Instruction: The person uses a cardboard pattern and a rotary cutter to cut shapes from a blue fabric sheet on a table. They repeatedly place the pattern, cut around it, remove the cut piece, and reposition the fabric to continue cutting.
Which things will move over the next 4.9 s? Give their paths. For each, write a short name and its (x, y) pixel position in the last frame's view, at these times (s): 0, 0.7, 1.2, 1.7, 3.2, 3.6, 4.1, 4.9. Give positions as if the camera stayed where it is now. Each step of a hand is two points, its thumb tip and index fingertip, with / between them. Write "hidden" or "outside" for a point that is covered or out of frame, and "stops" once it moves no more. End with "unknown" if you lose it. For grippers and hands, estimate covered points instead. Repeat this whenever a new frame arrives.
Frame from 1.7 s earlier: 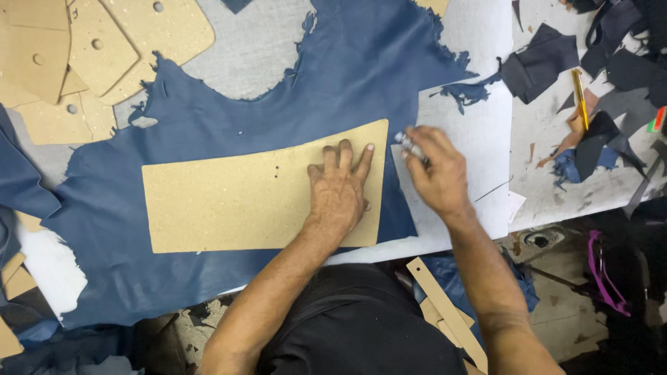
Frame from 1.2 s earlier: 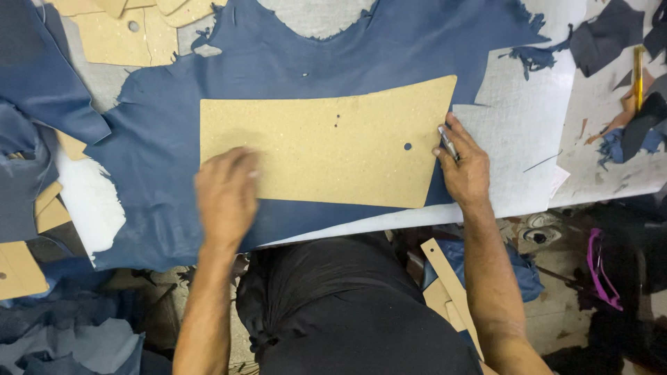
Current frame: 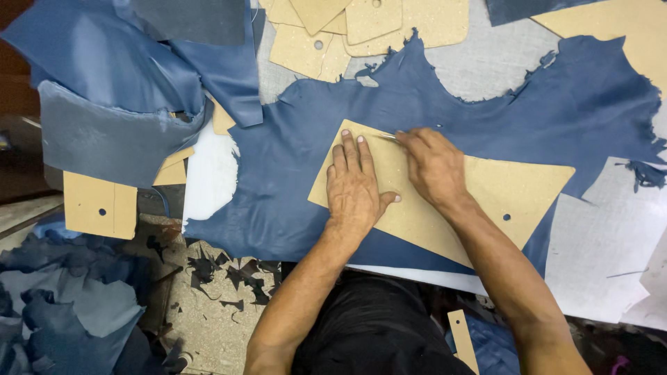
silver cutting knife: (394, 138) (470, 157) (574, 185) (575, 191) (336, 150) (366, 155) (384, 72) (346, 189)
left hand: (401, 199)/(359, 139) (396, 197)/(342, 129) (393, 210)/(343, 145) (517, 239)/(547, 187) (393, 194)/(383, 163) (389, 179)/(382, 138) (392, 200)/(386, 151) (369, 147)/(392, 143)
right hand: (410, 147)/(400, 136) (452, 167)/(442, 142) (555, 191)/(545, 173) (578, 201)/(575, 184) (331, 179)/(311, 170) (396, 174)/(395, 154) (373, 97)/(358, 87) (357, 204)/(350, 191)

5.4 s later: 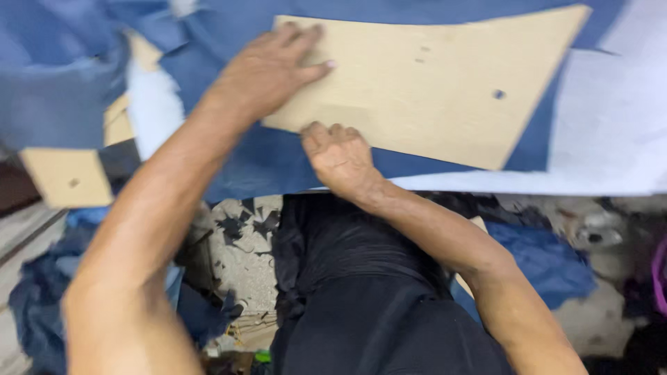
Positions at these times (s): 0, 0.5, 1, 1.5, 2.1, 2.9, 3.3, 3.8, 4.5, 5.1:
long curved cardboard pattern: (417, 86) (417, 86) (439, 99) (552, 176) (560, 353) (543, 356) stops
silver cutting knife: (412, 162) (499, 196) (510, 158) (593, 265) (508, 349) (479, 175) (489, 210) (485, 195) (510, 136) (511, 94)
blue leather panel with gray back: hidden hidden outside outside outside (427, 130) (425, 132) (440, 136) (379, 130) (385, 103)
left hand: (298, 77)/(331, 64) (271, 103)/(325, 76) (294, 87)/(312, 56) (203, 30)/outside outside (326, 132)/(299, 107) (427, 144)/(426, 117) (375, 177)/(370, 143) (276, 90)/(284, 73) (311, 54)/(285, 40)
right hand: (317, 151)/(308, 131) (531, 212)/(532, 201) (514, 167)/(541, 158) (582, 256)/(595, 238) (531, 330)/(532, 327) (488, 178)/(504, 157) (487, 205)/(539, 179) (521, 209)/(521, 195) (511, 150)/(525, 139) (515, 110)/(537, 108)

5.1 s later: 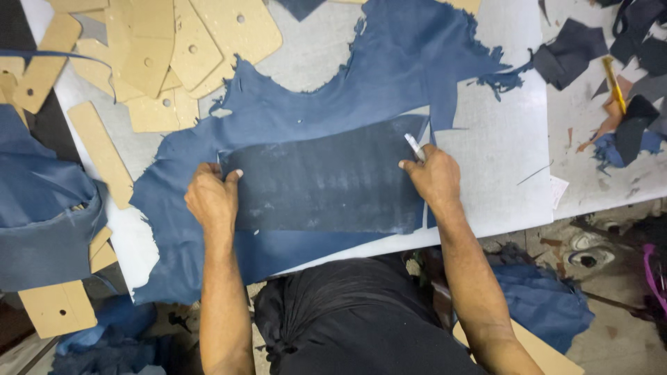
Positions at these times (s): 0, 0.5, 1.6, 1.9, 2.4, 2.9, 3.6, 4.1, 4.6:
silver cutting knife: (416, 147) (455, 123) outside stops
blue leather panel with gray back: (325, 182) (329, 159) (342, 123) stops
stack of blue-gray leather strips: hidden outside outside outside outside outside (353, 19) outside outside
left hand: (238, 172)/(216, 168) (225, 161)/(211, 151) outside outside outside outside (267, 92)/(241, 83) outside outside
right hand: (403, 163)/(420, 157) (437, 125)/(439, 105) outside outside outside (428, 50)/(420, 31) (430, 31)/(440, 9) outside outside

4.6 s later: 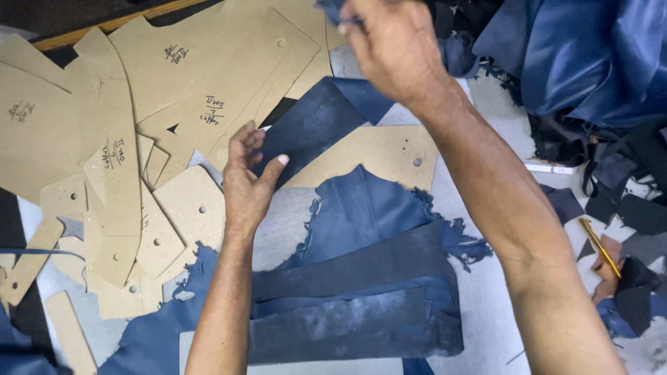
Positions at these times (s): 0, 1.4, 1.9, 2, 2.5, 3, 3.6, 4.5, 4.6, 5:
large ragged blue leather sheet: (349, 224) (349, 224) (349, 224) (349, 224) (349, 224) (310, 260) (273, 260) (255, 345) (259, 335) (260, 337)
blue leather panel with gray back: (354, 276) (349, 256) (322, 108) (335, 66) hidden hidden hidden hidden hidden hidden
stack of blue-gray leather strips: (339, 323) (349, 348) (256, 180) (265, 119) hidden hidden hidden hidden hidden hidden
stack of small blue leather rectangles: (336, 10) (351, 309) (352, 157) (358, 104) hidden hidden hidden hidden hidden hidden
left hand: (289, 158)/(254, 122) (289, 332)/(277, 325) (259, 174)/(228, 140) (265, 126)/(232, 93) (155, 235)/(131, 212) (178, 343)/(168, 355) outside outside outside (343, 306)/(320, 262)
right hand: (347, 26)/(349, 9) (419, 312)/(438, 308) (447, 140)/(460, 116) (442, 77)/(454, 58) (443, 163)/(450, 150) (426, 278)/(435, 282) (579, 317)/(579, 309) (375, 296)/(396, 285) (375, 285)/(392, 283) (398, 277)/(410, 282)

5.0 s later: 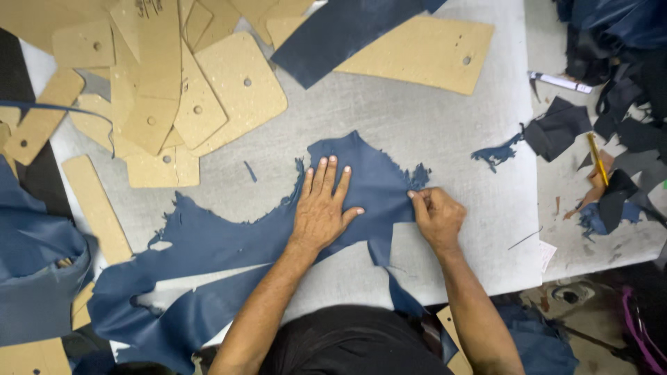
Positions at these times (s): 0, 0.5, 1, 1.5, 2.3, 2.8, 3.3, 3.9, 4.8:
rounded rectangular cardboard pattern: (242, 89) (242, 89) (242, 89) (242, 113) (207, 102) (273, 136) (233, 96) (191, 70) (191, 70)
glossy blue leather offcut: (33, 234) (33, 234) (33, 234) (33, 234) (33, 234) (33, 234) (33, 234) outside hidden
gray-blue leather offcut: (36, 307) (36, 307) (36, 307) (36, 307) (36, 307) (36, 307) (36, 307) (36, 307) (60, 240)
left hand: (363, 210)/(346, 167) (392, 241)/(386, 193) (288, 307)/(290, 296) (242, 149)/(230, 121) (178, 128)/(174, 118) (230, 163)/(235, 148) (212, 143)/(207, 120) outside unknown
right hand: (414, 190)/(423, 196) (427, 177)/(430, 183) (429, 170)/(435, 173) (438, 181)/(440, 186) (438, 171)/(439, 177) (423, 157)/(425, 163) (433, 162)/(433, 168) (445, 152)/(443, 156) unknown

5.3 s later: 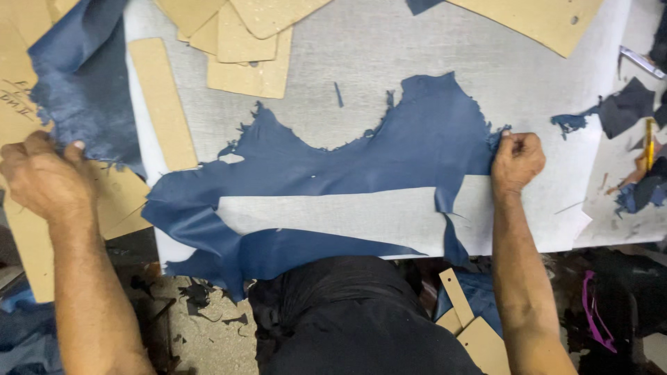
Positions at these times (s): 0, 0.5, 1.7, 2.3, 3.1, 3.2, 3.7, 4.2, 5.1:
large ragged blue leather sheet: (344, 169) (344, 169) (344, 169) (344, 169) (328, 170) (326, 168) (337, 166) (316, 176) (316, 176)
rounded rectangular cardboard pattern: (276, 12) (276, 12) (289, 10) (395, 75) (425, 143) (424, 141) (424, 144) (406, 144) (411, 137)
gray-blue leather offcut: (92, 94) hidden outside hidden hidden hidden hidden hidden hidden
right hand: (509, 131)/(512, 142) (506, 133)/(510, 143) (485, 115)/(485, 120) (491, 134)/(491, 142) (381, 163)/(388, 122) (376, 165)/(382, 123) (372, 164)/(379, 126) (421, 161)/(419, 144) (474, 134)/(478, 119)

